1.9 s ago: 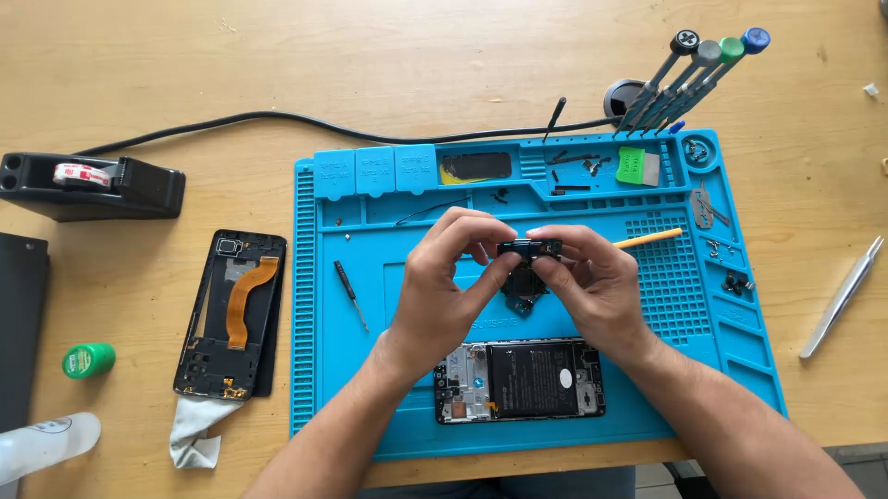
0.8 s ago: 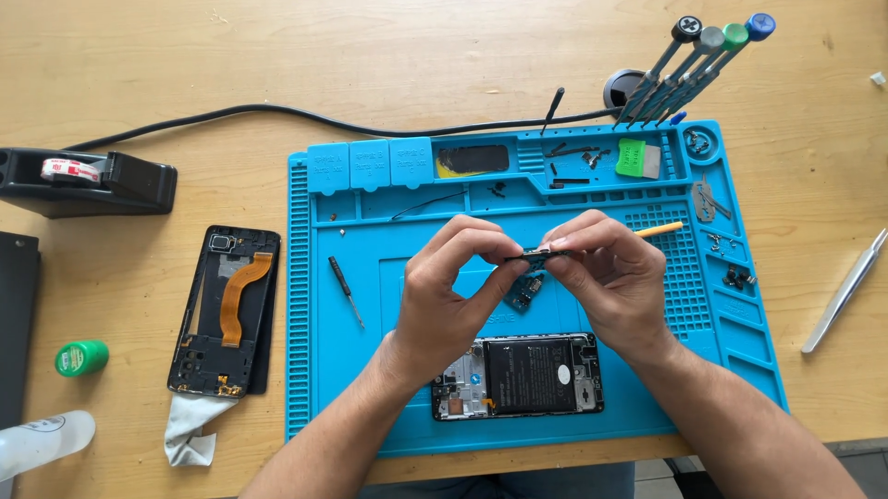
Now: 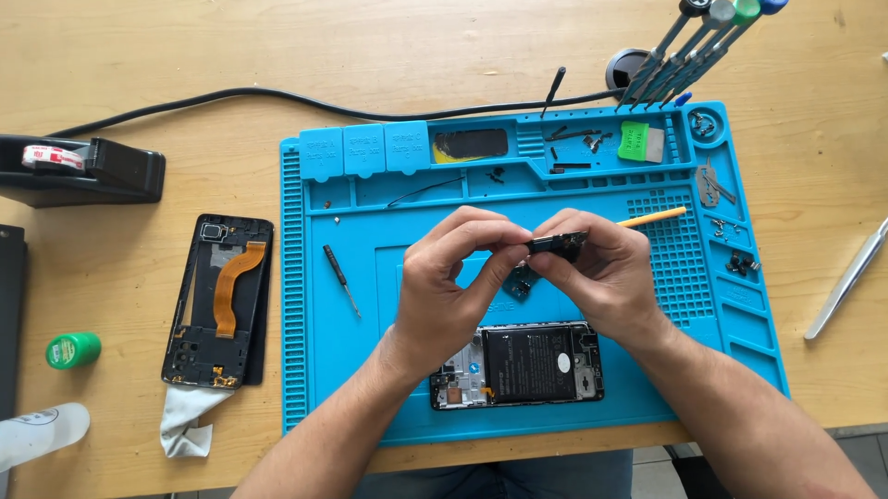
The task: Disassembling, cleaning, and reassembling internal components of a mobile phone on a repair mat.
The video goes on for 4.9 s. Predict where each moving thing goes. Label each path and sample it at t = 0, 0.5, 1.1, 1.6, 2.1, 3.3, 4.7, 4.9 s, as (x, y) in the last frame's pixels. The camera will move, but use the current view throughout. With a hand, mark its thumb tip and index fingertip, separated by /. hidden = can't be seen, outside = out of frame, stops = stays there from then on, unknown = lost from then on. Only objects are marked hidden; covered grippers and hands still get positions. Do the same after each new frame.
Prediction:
phone motherboard: (554, 245) (546, 237) (549, 235) (553, 210) (544, 203) (541, 193) (547, 226) (538, 223)
left hand: (527, 247)/(532, 233) (521, 245)/(518, 226) (517, 241)/(517, 198) (741, 256)/(764, 262) (764, 260)/(760, 269) (825, 243)/(821, 238) (503, 236)/(519, 227) (512, 238)/(531, 223)
right hand: (533, 258)/(535, 249) (531, 253)/(527, 238) (528, 245)/(532, 236) (537, 215)/(542, 205) (526, 220)/(530, 200) (529, 206)/(532, 189) (530, 242)/(530, 225) (529, 241)/(525, 223)

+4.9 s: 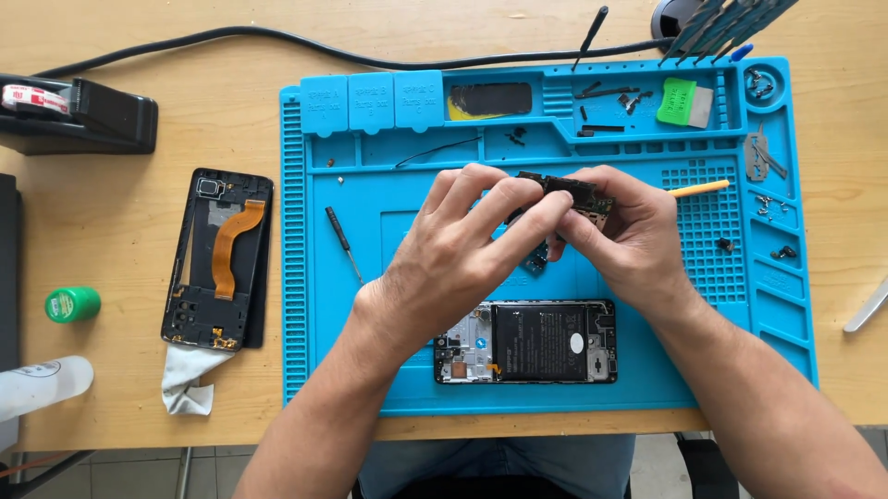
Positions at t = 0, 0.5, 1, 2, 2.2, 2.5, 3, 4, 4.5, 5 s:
phone motherboard: (569, 195) (567, 191) (568, 174) (568, 210) (570, 205) (562, 207) (562, 209) (526, 161) (496, 142) (471, 143)
left hand: (538, 212)/(562, 196) (544, 213)/(550, 196) (540, 207)/(544, 198) (535, 217)/(548, 212) (545, 218)/(549, 207) (545, 214)/(550, 186) (543, 209)/(547, 194) (494, 165)/(491, 154) (470, 156)/(464, 131) (441, 158)/(436, 135)
right hand: (556, 215)/(552, 195) (553, 210)/(564, 180) (568, 193)/(574, 168) (562, 207)/(560, 188) (557, 214)/(562, 186) (555, 221)/(564, 194) (548, 223)/(560, 197) outside unknown

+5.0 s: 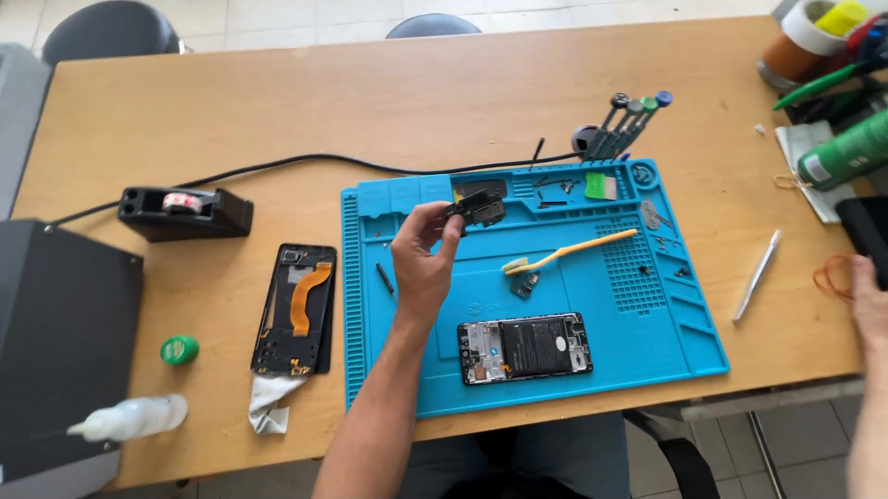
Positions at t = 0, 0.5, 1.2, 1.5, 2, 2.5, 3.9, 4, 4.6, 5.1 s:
phone motherboard: (476, 211) (512, 233) (514, 240) (516, 242) (486, 231) (448, 280) (494, 302) (569, 325) (561, 258) (556, 219)
left hand: (459, 220)/(454, 208) (501, 240)/(499, 229) (504, 240)/(503, 231) (501, 244)/(501, 230) (480, 236)/(480, 220) (477, 316)/(475, 297) (488, 333)/(513, 264) (548, 348)/(587, 283) unknown
right hand: (858, 246)/(860, 275) (747, 290)/(763, 274) (753, 232)/(764, 214) (530, 254)/(523, 229) (516, 247)/(509, 215) (585, 250)/(576, 235) (570, 348)/(560, 303) (581, 339)/(569, 311) unknown

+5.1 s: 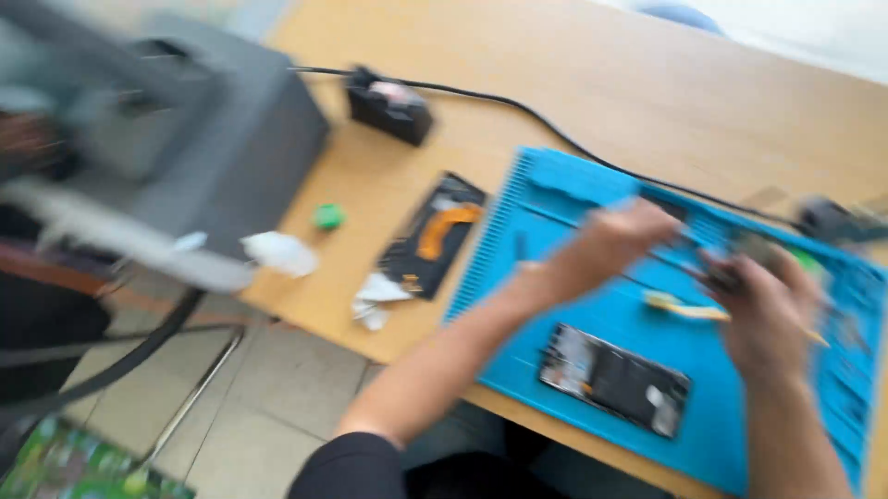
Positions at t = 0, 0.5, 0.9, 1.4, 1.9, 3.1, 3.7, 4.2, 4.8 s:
phone motherboard: (742, 263) (687, 230) (693, 227) (695, 231) (703, 237) (576, 343) stops
phone chassis with battery: (615, 380) (615, 380) (615, 380) (615, 380) (615, 380) (615, 380) (626, 364) stops
left hand: (668, 244)/(689, 233) (668, 222)/(673, 214) (669, 221)/(670, 216) (670, 226)/(672, 221) (661, 225)/(681, 192) (561, 375)/(580, 312) (568, 381)/(590, 310) (579, 365)/(595, 337) (580, 370)/(593, 343)
right hand: (744, 268)/(740, 256) (685, 235)/(686, 225) (674, 232)/(677, 222) (668, 235)/(674, 226) (670, 239)/(676, 238) outside/(830, 493) (670, 379)/(680, 351) (606, 393)/(599, 372) (607, 395)/(596, 370)

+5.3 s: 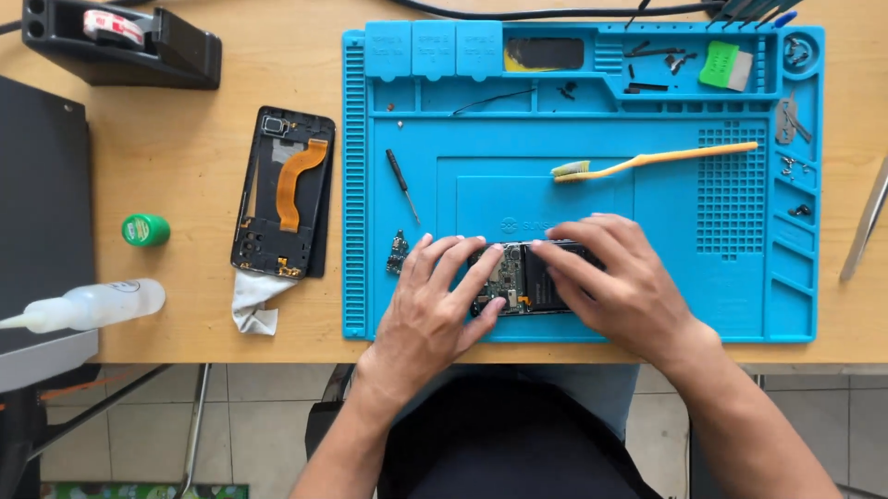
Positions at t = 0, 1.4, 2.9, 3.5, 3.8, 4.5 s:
phone motherboard: (501, 277) (503, 278) (503, 278) (505, 267) (528, 239) (555, 296)
phone chassis with battery: (551, 277) (549, 277) (551, 278) (552, 272) (537, 277) (551, 307)
left hand: (502, 298)/(500, 248) (478, 279)/(503, 252) (492, 300)/(496, 236) (509, 301)/(497, 196) (525, 272)/(517, 225) (544, 323)/(539, 291)
right hand: (552, 267)/(537, 248) (533, 264)/(519, 249) (536, 264)/(524, 246) (537, 258)/(536, 246) (548, 264)/(552, 245) (557, 304)/(559, 295)

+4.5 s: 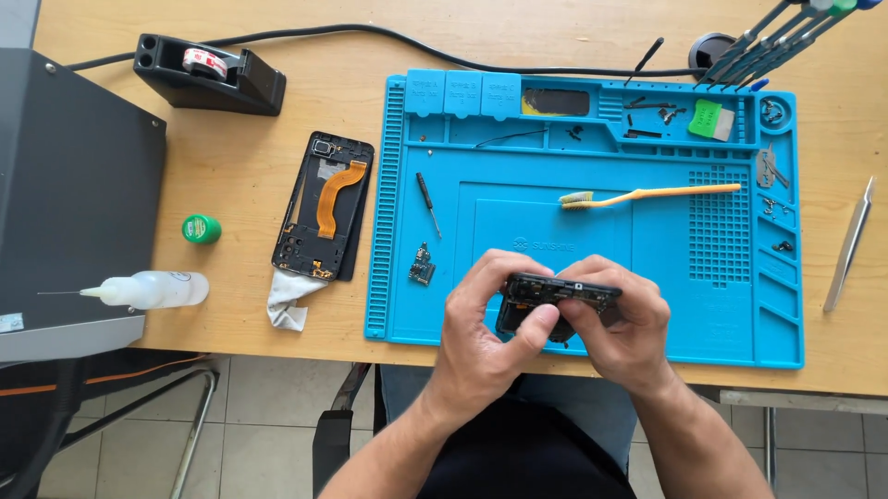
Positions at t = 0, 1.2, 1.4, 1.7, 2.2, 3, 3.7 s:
phone motherboard: (561, 291) (582, 255) (577, 255) (574, 251) (565, 260) (555, 262) (576, 221)
phone chassis with battery: (556, 305) (564, 304) (561, 300) (556, 296) (550, 299) (545, 300) (614, 241)
left hand: (550, 307)/(547, 283) (526, 287)/(541, 286) (535, 287)/(538, 287) (530, 285)/(535, 279) (533, 279)/(532, 279) (526, 285)/(522, 287) (478, 391)/(484, 370)
right hand: (562, 301)/(564, 295) (590, 252)/(581, 253) (583, 254)/(576, 253) (580, 246)/(573, 245) (569, 260)/(567, 262) (559, 260)/(556, 263) (578, 217)/(580, 201)

